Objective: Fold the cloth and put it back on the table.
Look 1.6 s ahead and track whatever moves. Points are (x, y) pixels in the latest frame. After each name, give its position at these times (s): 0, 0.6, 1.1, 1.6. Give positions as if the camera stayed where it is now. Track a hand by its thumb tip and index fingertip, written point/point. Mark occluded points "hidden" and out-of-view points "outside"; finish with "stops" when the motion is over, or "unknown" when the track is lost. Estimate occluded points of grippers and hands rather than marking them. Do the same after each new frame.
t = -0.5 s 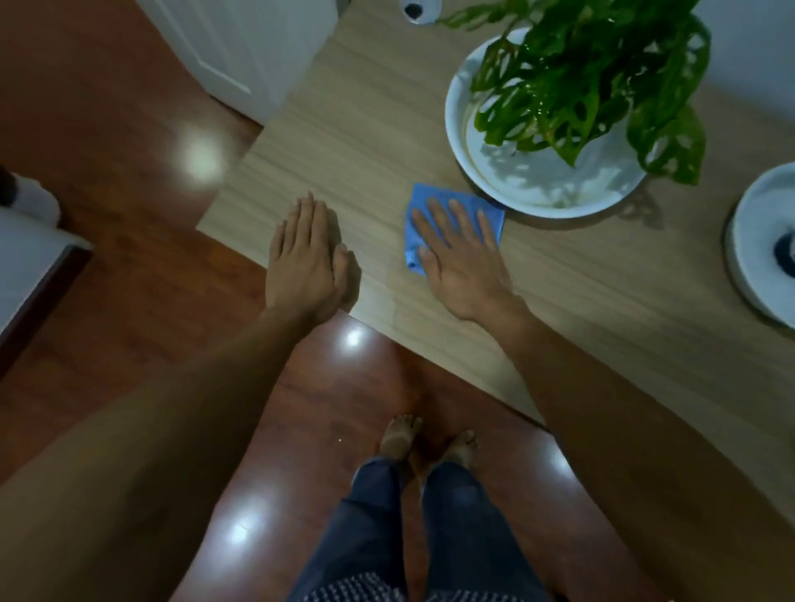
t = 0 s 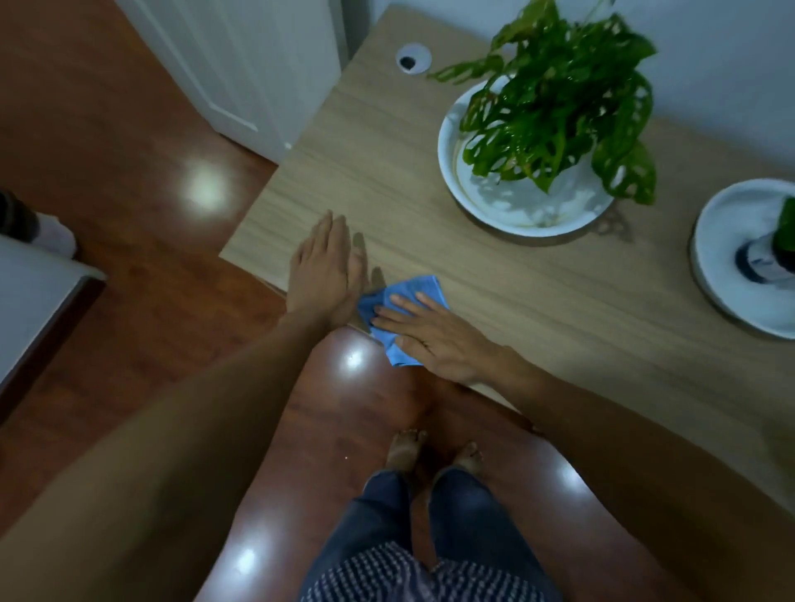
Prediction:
blue cloth: (404, 319) (631, 354) (723, 407) (755, 433)
left hand: (354, 251)/(336, 219) (599, 302)/(586, 314) (739, 361)/(675, 359) (754, 383)/(724, 385)
right hand: (398, 336)/(377, 318) (724, 315)/(644, 313) (760, 404)/(734, 396) (792, 431)/(780, 443)

